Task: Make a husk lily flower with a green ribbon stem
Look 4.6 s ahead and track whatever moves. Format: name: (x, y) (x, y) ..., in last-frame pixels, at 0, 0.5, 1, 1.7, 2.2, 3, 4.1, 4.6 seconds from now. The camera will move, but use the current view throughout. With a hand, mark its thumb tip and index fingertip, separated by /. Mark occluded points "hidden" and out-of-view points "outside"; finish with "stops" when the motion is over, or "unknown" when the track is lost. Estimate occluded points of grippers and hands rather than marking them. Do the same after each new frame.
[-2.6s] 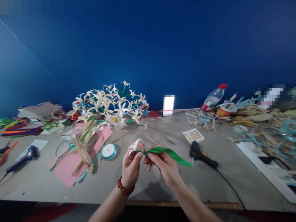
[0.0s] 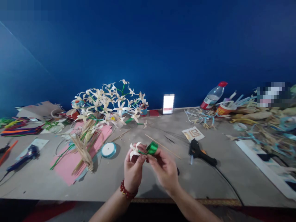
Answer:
white husk lily with green ribbon stem: (142, 152) (141, 154) (141, 155) (138, 147) (131, 143) (141, 146) (150, 148) (149, 148)
black-handled scissors: (178, 171) (178, 171) (178, 171) (178, 171) (165, 167) (174, 166) (174, 177) (175, 177)
left hand: (144, 155)/(141, 151) (143, 156)/(142, 155) (142, 156)/(139, 155) (137, 148)/(138, 146) (128, 143)/(129, 141) (139, 144)/(140, 144) (149, 147)/(148, 149) (149, 146)/(149, 149)
right hand: (148, 156)/(147, 156) (149, 156)/(152, 159) (147, 158)/(148, 160) (158, 153)/(153, 154) (166, 158)/(171, 169) (177, 172)/(180, 171) (174, 187)/(183, 183) (173, 184)/(184, 183)

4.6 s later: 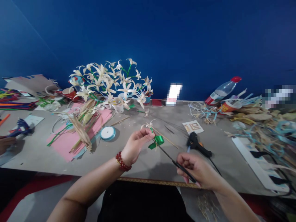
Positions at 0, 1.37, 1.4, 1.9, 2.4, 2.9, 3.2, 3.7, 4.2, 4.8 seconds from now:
white husk lily with green ribbon stem: (153, 135) (152, 139) (153, 140) (151, 141) (151, 146) (149, 141) (149, 142) (148, 145) (147, 146) (148, 143)
black-handled scissors: (176, 163) (176, 172) stops
left hand: (154, 133)/(153, 135) (151, 140)/(153, 137) (152, 141)/(154, 137) (153, 144)/(152, 143) (150, 147)/(151, 147) (150, 145)/(149, 142) (149, 144)/(148, 139) (149, 147)/(148, 148) (148, 148)/(149, 149) (149, 145)/(150, 147)
right hand: (172, 170)/(182, 169) (163, 154)/(164, 137) (160, 157)/(161, 138) (157, 148)/(160, 150) (157, 152)/(160, 149) (154, 149)/(159, 149) (156, 150)/(157, 151) (159, 154)/(160, 152) (154, 153)/(158, 151) (156, 149)/(160, 149)

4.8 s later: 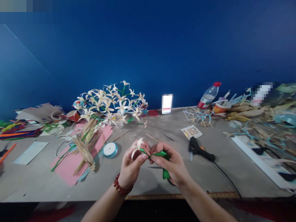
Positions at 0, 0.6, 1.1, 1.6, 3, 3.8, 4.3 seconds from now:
left hand: (147, 154)/(148, 156) (148, 154)/(148, 152) (148, 152)/(149, 152) (149, 153)/(148, 150) (149, 150)/(148, 151) (146, 150)/(147, 150) (150, 153)/(150, 153)
right hand: (152, 156)/(157, 156) (152, 155)/(157, 155) (153, 153)/(159, 156) (153, 154)/(158, 155) (154, 154)/(157, 153) (169, 152)/(167, 155) (154, 158)/(155, 161)

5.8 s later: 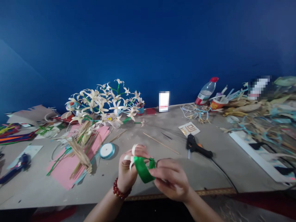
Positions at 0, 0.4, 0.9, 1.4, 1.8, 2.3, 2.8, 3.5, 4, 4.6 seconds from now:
white husk lily with green ribbon stem: (140, 160) (141, 155) (135, 158) (137, 160) (137, 159) (139, 160) (143, 156) (142, 153) stops
black hot glue gun: (197, 147) (197, 147) (197, 147) (197, 146) (200, 141) (216, 132) (211, 155) (173, 174) stops
left hand: (147, 158)/(149, 161) (144, 154)/(145, 155) (140, 157)/(140, 157) (141, 159)/(141, 160) (142, 158)/(143, 159) (144, 159)/(145, 159) (147, 156)/(147, 155) (146, 152)/(147, 153) stops
right hand: (156, 177)/(150, 175) (157, 199)/(165, 204) (201, 153)/(196, 143) (202, 153)/(199, 148) (205, 147)/(202, 143) (214, 133)/(207, 131) (208, 159)/(197, 160) (178, 180)/(170, 170) (174, 190)/(167, 171) (175, 185)/(170, 174)

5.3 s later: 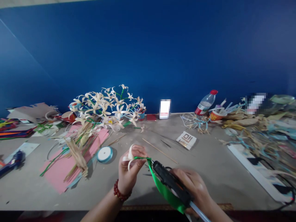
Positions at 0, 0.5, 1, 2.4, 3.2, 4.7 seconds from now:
white husk lily with green ribbon stem: (140, 158) (138, 158) (136, 160) (144, 167) (148, 172) (142, 170)
black hot glue gun: (171, 183) (175, 179) (180, 164) (197, 163) stops
left hand: (145, 158)/(145, 159) (143, 158)/(143, 159) (141, 160)/(142, 160) (149, 166)/(150, 167) (155, 178)/(155, 177) (148, 175)/(149, 175)
right hand: (177, 200)/(169, 183) (177, 189)/(173, 179) (188, 170)/(182, 163) (165, 181)/(157, 182) (161, 170)/(164, 169) (151, 170)/(154, 171)

